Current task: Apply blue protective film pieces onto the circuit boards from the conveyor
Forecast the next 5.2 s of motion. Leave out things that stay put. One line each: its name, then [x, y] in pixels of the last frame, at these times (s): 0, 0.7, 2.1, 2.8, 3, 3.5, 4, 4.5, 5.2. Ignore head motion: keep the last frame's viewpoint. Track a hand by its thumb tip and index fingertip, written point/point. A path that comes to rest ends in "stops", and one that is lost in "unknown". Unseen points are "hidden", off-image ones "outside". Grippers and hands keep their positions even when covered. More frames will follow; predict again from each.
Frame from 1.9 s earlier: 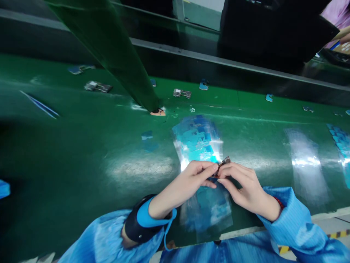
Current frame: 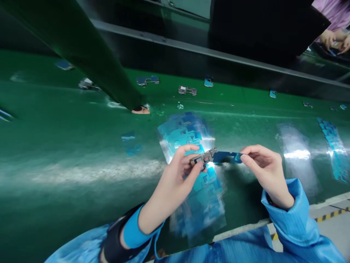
phone circuit board with metal shields: [203, 157] [213, 157] [209, 161] [210, 160] [209, 160] [211, 158] [213, 158] stops
blue protective film piece: [227, 157] [217, 163] [215, 167] stops
left hand: [205, 162]/[200, 152] [206, 168]/[214, 155] [209, 181]/[215, 158] [213, 176]/[215, 159] [212, 176]/[214, 159] [212, 172]/[212, 160] [212, 171]/[211, 160] [212, 172]/[211, 161] [212, 175]/[212, 161]
right hand: [240, 157]/[241, 157] [229, 159]/[230, 160] [228, 164]/[229, 162] [228, 165]/[228, 162] [228, 165]/[228, 162] [226, 165]/[227, 163] [226, 164]/[228, 164] [226, 164]/[229, 164] [232, 157]/[230, 156]

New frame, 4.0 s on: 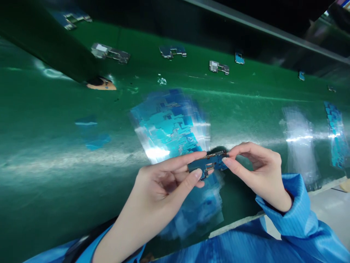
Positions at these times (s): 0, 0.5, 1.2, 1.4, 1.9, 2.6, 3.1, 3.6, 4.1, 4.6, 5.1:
phone circuit board with metal shields: [207, 164] [209, 163] hidden hidden [233, 54] [241, 36] [253, 5] stops
blue protective film piece: [207, 164] [208, 164] [208, 164] [209, 164] [229, 66] hidden hidden hidden hidden hidden hidden
phone circuit board with metal shields: [219, 68] [219, 68] [219, 68] [219, 68] [226, 64] [231, 61] [191, 164] outside hidden [118, 183] [117, 194]
phone circuit board with metal shields: [110, 53] [110, 53] [110, 53] [110, 53] [110, 53] [110, 53] [155, 56] [143, 79] [80, 136] stops
left hand: [206, 170]/[205, 154] [207, 170]/[205, 155] [206, 175]/[207, 155] [209, 172]/[207, 151] [195, 156]/[197, 139] [188, 146]/[190, 134] [195, 146]/[200, 150] [217, 203]/[226, 199] [172, 196]/[184, 189] [147, 129]/[156, 149] [157, 144]/[168, 137]
right hand: [224, 160]/[228, 159] [225, 159]/[228, 160] [232, 149]/[229, 148] [221, 156]/[220, 163] [237, 66]/[234, 68] [229, 72]/[229, 73] [164, 57]/[165, 50] [153, 82]/[158, 80] [137, 128]/[123, 102] [185, 135]/[178, 124] [181, 147]/[166, 140]

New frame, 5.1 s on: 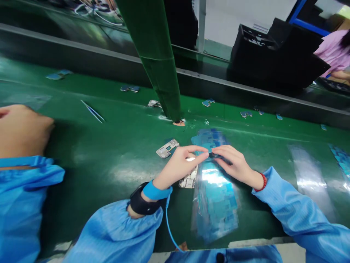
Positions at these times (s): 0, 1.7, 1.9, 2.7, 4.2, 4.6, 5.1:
phone circuit board with metal shields: [189, 178] [197, 181] [198, 178] [207, 201] [220, 166] [221, 161] [224, 164]
blue protective film piece: [217, 156] [187, 163] [184, 165] [203, 188] [228, 166] [226, 169] [225, 167]
clear plastic backing sheet: [217, 156] [233, 150] [274, 150] hidden hidden hidden hidden
left hand: [208, 155]/[208, 154] [209, 154]/[209, 149] [209, 154]/[208, 150] [222, 179]/[215, 150] [218, 163]/[218, 157] [217, 166]/[219, 157] [218, 170]/[222, 159]
right hand: [217, 160]/[211, 154] [243, 146]/[242, 142] [279, 144]/[281, 143] [218, 175]/[217, 176] [244, 169]/[241, 164] [238, 170]/[237, 167] [236, 166]/[235, 164]

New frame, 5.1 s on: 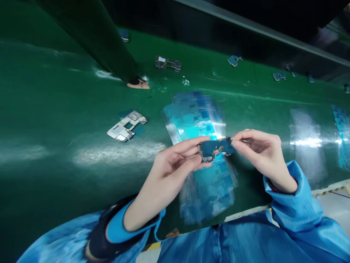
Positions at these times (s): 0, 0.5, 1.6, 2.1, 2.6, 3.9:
phone circuit board with metal shields: [215, 149] [218, 150] [217, 149] [217, 149] [217, 148] [223, 155]
blue protective film piece: [218, 148] [219, 150] [218, 150] [218, 149] [217, 148] [223, 154]
left hand: [207, 153]/[213, 137] [212, 162]/[215, 140] [213, 162]/[215, 142] [215, 162]/[216, 141] [214, 158]/[214, 142] [209, 153]/[209, 137]

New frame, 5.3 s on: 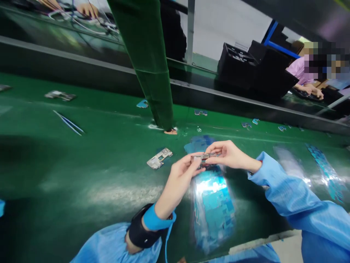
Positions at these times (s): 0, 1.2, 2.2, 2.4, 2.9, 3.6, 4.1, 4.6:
phone circuit board with metal shields: [203, 157] [192, 195] [205, 167] [210, 165] [220, 166] [220, 171] stops
blue protective film piece: hidden [219, 173] [230, 170] [229, 170] [226, 175] [222, 175] stops
left hand: [201, 157]/[202, 152] [211, 169]/[200, 186] [201, 164]/[203, 165] [208, 164]/[206, 162] [215, 171]/[217, 164] [218, 185]/[218, 169] stops
right hand: [207, 157]/[207, 151] [220, 180]/[218, 168] [240, 168]/[238, 162] [240, 169]/[239, 168] [235, 172]/[236, 168] [231, 172]/[231, 169] stops

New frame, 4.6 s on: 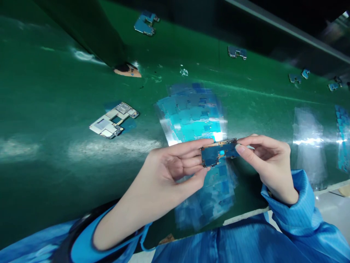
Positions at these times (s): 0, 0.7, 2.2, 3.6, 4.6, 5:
phone circuit board with metal shields: [219, 152] [219, 152] [219, 153] [218, 152] [218, 153] [245, 74]
blue protective film piece: [220, 152] [220, 152] [220, 153] [218, 152] [218, 152] [245, 74]
left hand: [215, 169]/[216, 142] [213, 168]/[215, 141] [210, 166]/[218, 143] [213, 160]/[212, 142] [217, 158]/[214, 143] [195, 140]/[198, 129]
right hand: [235, 147]/[237, 145] [235, 148]/[237, 146] [236, 149]/[237, 145] [234, 150]/[236, 146] [234, 150]/[228, 152] [257, 71]/[249, 82]

